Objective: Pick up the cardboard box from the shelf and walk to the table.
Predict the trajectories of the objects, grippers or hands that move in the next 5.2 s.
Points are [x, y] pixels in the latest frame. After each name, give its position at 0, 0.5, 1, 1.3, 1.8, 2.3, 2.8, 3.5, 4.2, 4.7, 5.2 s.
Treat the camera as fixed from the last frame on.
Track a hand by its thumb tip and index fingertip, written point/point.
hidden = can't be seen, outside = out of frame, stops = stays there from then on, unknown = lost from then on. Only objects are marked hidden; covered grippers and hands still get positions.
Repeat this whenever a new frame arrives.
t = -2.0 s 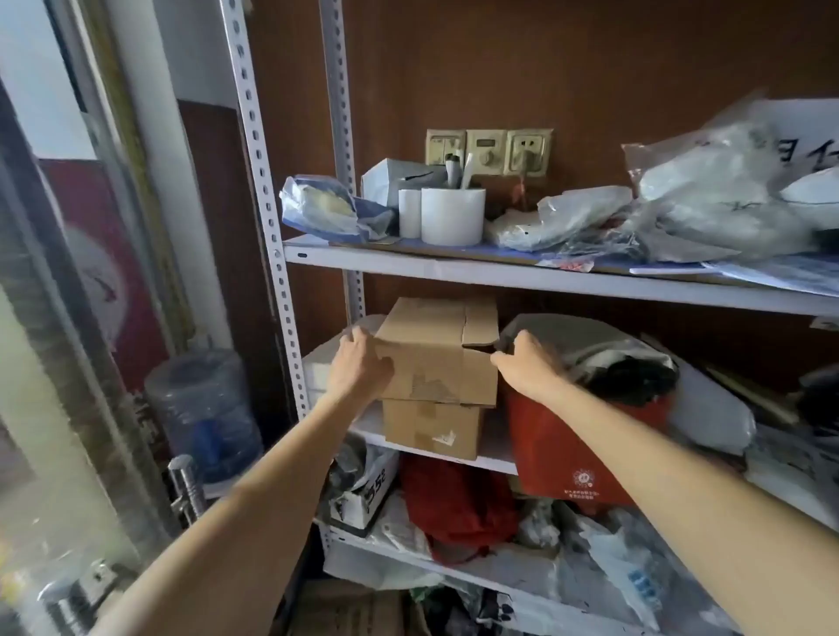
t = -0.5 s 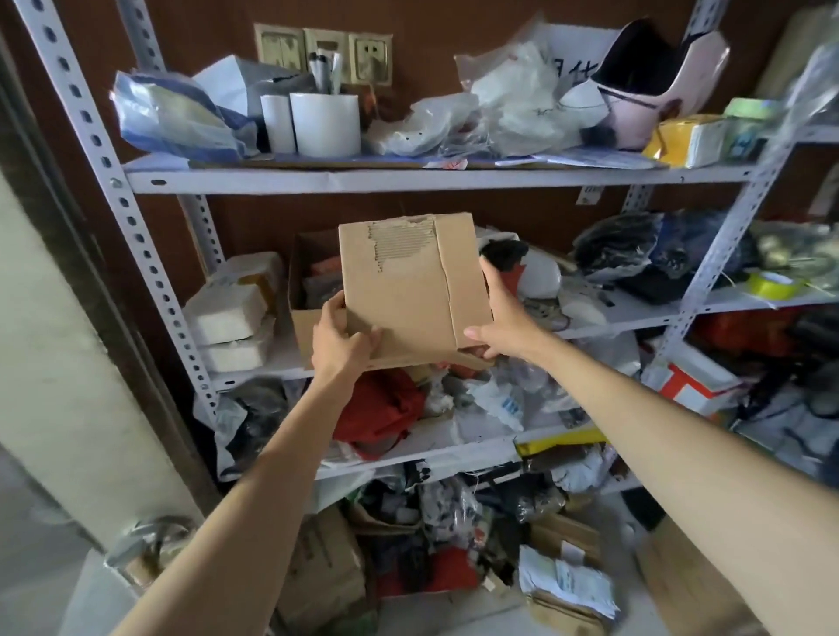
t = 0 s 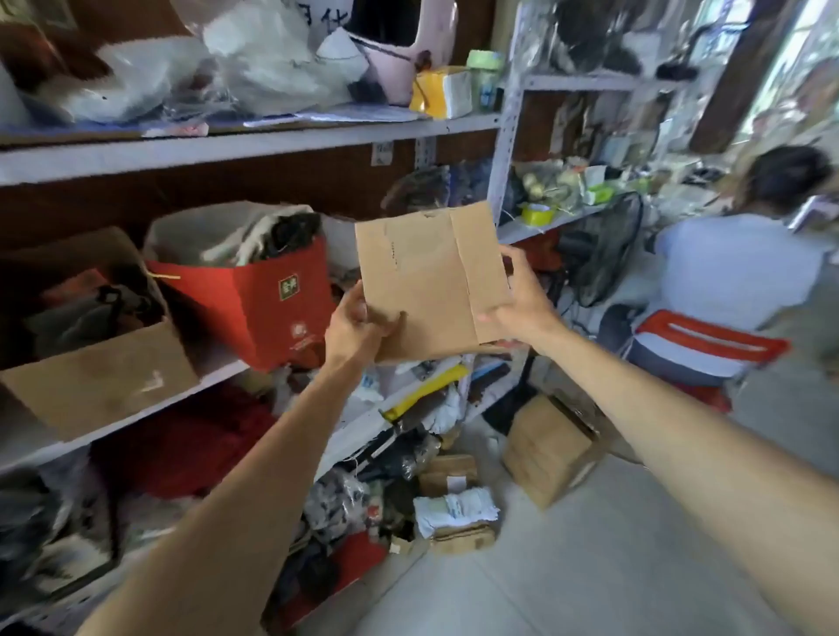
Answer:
closed brown cardboard box with torn patch: [434, 282] [683, 295] outside outside outside outside hidden hidden hidden hidden outside
left hand: [402, 315]/[371, 282] [619, 312]/[610, 272] outside outside outside outside outside unknown
right hand: [479, 312]/[495, 249] [735, 332]/[768, 282] outside outside outside unknown

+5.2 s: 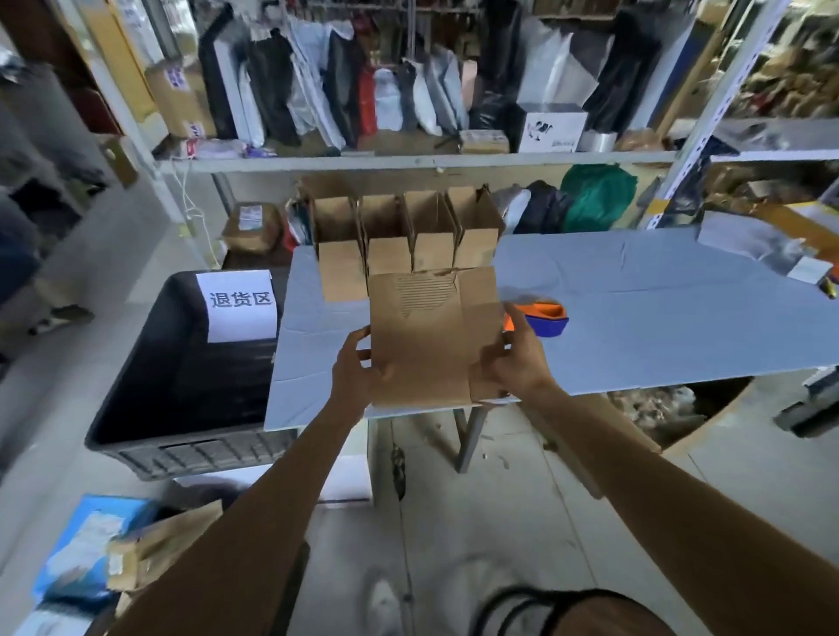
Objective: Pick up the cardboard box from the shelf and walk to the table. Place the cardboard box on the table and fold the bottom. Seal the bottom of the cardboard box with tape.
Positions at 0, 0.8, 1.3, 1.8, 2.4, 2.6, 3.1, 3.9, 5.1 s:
closed brown cardboard box with torn patch: [437, 337] [431, 310] [421, 313] [420, 316] [412, 314] [419, 320] [441, 316] [431, 317] [430, 319]
orange and blue tape dispenser: [537, 319] [537, 319] [537, 319] [537, 319] [537, 319] [537, 319] [537, 319] [532, 320] [494, 290]
left hand: [396, 365]/[375, 330] [393, 329]/[385, 306] [372, 308]/[382, 294] [420, 285]/[421, 275] [446, 292]/[452, 284] [447, 295]/[452, 285] [460, 295]/[451, 286] [456, 296]/[451, 283] [472, 280]/[477, 273]
right hand: [487, 357]/[502, 305] [476, 294]/[485, 285] [469, 284]/[470, 298] [445, 293]/[447, 299] [448, 312]/[450, 317] [457, 320]/[460, 322] [478, 317]/[486, 317] [537, 329]/[537, 315] [512, 308]/[501, 281]

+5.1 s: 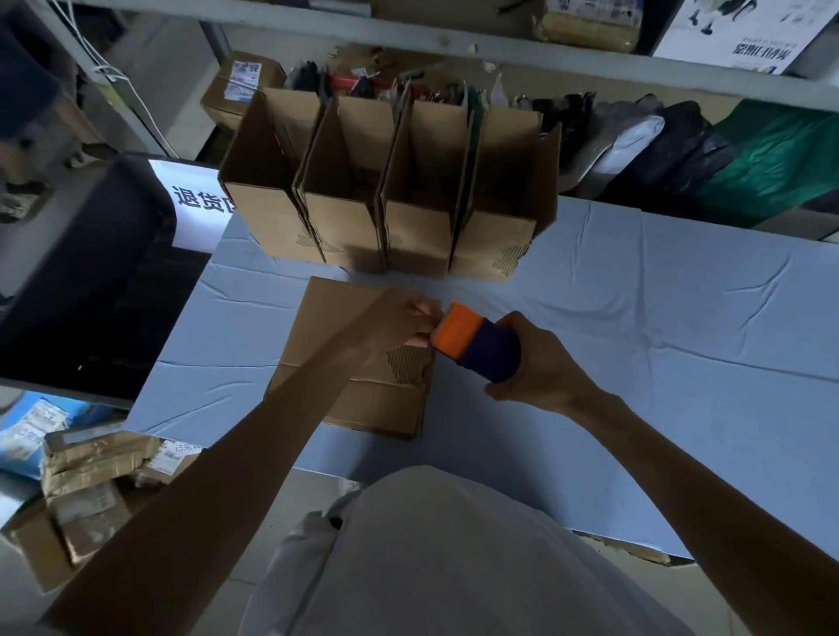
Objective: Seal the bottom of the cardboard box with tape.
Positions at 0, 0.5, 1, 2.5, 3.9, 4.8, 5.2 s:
orange and blue tape dispenser: [477, 344] [475, 336] [511, 347] [484, 336] [484, 304] [488, 308] [495, 306]
left hand: [436, 325]/[443, 320] [409, 315]/[421, 314] [388, 309]/[392, 320] [424, 326]/[432, 318] [429, 283]/[440, 293] [434, 296]/[452, 296] [417, 282]/[440, 283]
right hand: [486, 395]/[489, 339] [473, 373]/[477, 323] [513, 383]/[519, 351] [477, 352]/[476, 314] [474, 347]/[479, 273] [482, 356]/[482, 278] [489, 353]/[487, 277]

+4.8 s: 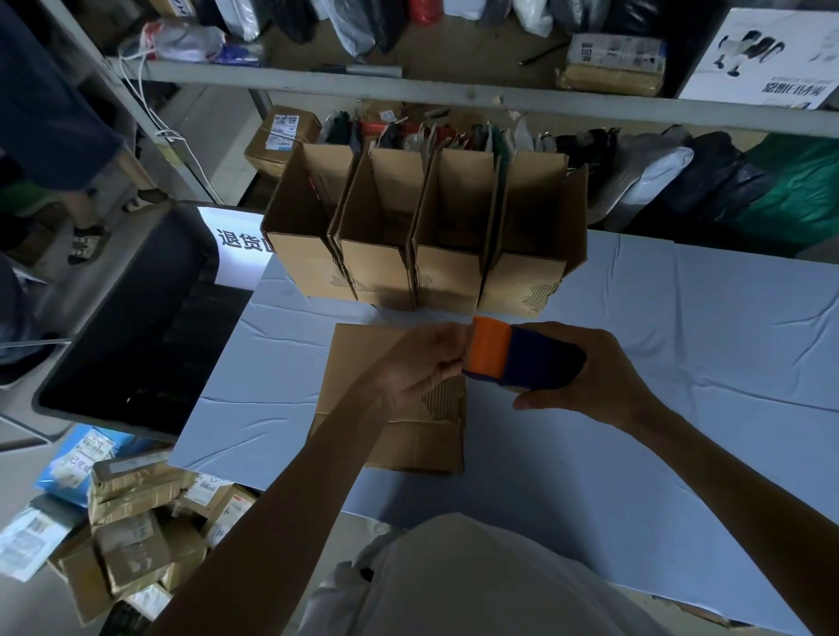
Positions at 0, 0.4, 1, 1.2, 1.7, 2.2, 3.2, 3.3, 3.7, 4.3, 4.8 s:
closed brown cardboard box with torn patch: [391, 399] [391, 399] [391, 399] [391, 399] [391, 399] [390, 399] [389, 396] [389, 394] [390, 393] [444, 359] [425, 386]
orange and blue tape dispenser: [522, 355] [528, 352] [503, 374] [522, 387] [537, 396] [527, 402] [537, 375] [540, 377] [555, 379] [578, 384] [578, 384]
left hand: [466, 341]/[484, 340] [449, 327]/[472, 329] [428, 361]/[443, 360] [412, 368]/[422, 375] [425, 386]/[427, 391] [436, 395]/[416, 373] [461, 401]/[469, 383] [468, 400]/[470, 383] [469, 364]/[459, 324] [422, 314]/[383, 281] [404, 367]/[358, 344]
right hand: [516, 404]/[515, 325] [524, 401]/[519, 323] [506, 412]/[494, 355] [534, 428]/[520, 381] [552, 429]/[539, 388] [545, 433]/[535, 400] [552, 399]/[544, 349] [556, 404]/[539, 351] [541, 389]/[531, 363] [508, 340]/[512, 324] [442, 371]/[471, 316]

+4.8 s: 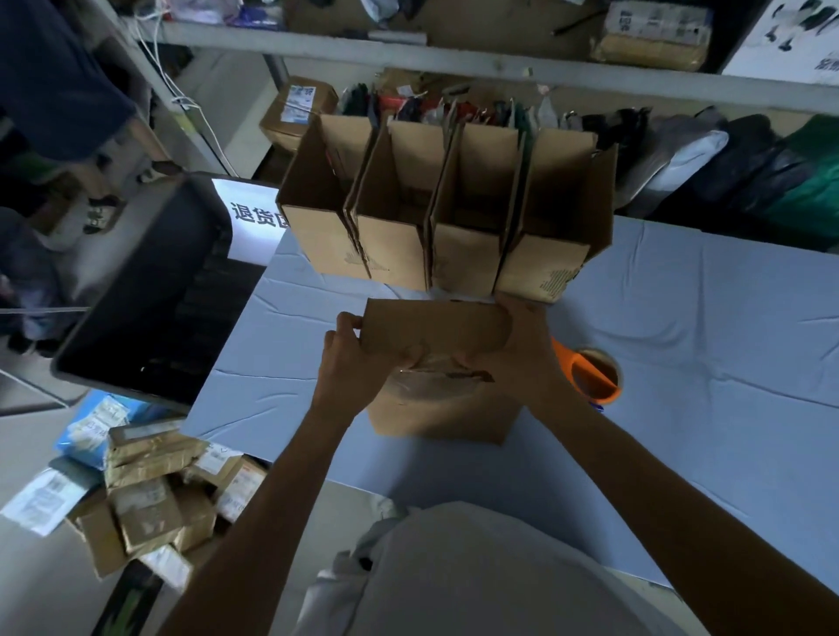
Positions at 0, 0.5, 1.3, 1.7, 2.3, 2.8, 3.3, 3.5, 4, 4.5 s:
closed brown cardboard box with torn patch: [439, 367] [446, 365] [452, 347] [461, 359] [463, 345] stops
left hand: [419, 347]/[373, 322] [396, 332]/[376, 319] [413, 336]/[419, 317] [423, 335]/[438, 335] [439, 303]/[446, 290] [446, 313]/[441, 271] [443, 318]/[439, 269] [442, 315]/[439, 273] [443, 293]/[445, 280] [441, 298]/[448, 283]
right hand: [457, 352]/[489, 298] [467, 338]/[496, 291] [447, 337]/[448, 332] [447, 338]/[449, 331] [473, 309]/[477, 292] [487, 303]/[487, 271] [470, 312]/[483, 279] [474, 306]/[483, 284] [469, 293]/[471, 287] [480, 294]/[482, 289]

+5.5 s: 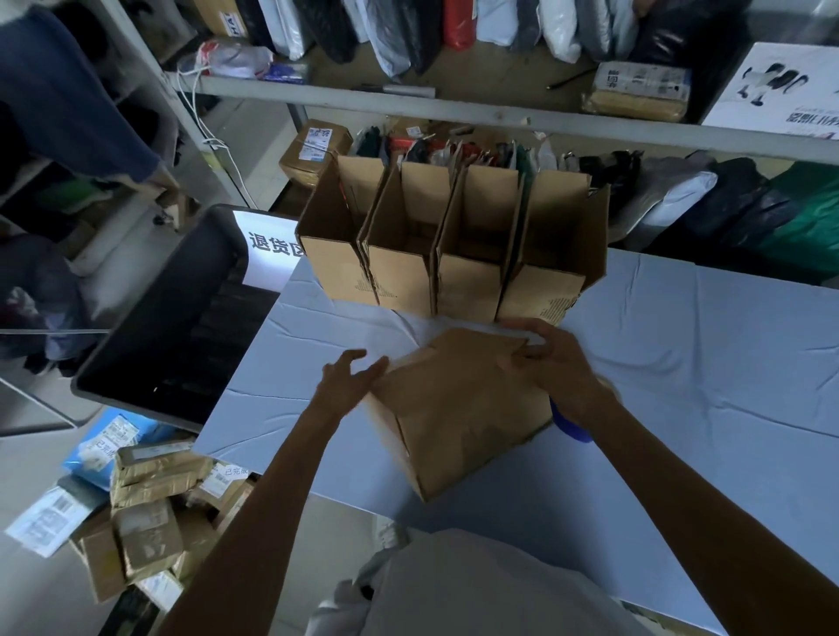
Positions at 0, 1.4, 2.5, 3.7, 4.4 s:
closed brown cardboard box with torn patch: [459, 407] [425, 419] [409, 395] stops
orange and blue tape dispenser: [574, 417] [574, 417] [574, 417] [529, 396] [527, 403]
left hand: [386, 355]/[373, 352] [459, 361]/[476, 352] [473, 388]/[460, 342] [493, 375]/[503, 371] [486, 384]/[508, 380]
right hand: [496, 364]/[500, 326] [495, 405]/[493, 423] [499, 411]/[500, 418] [544, 433]/[536, 386] [542, 441]/[537, 407]

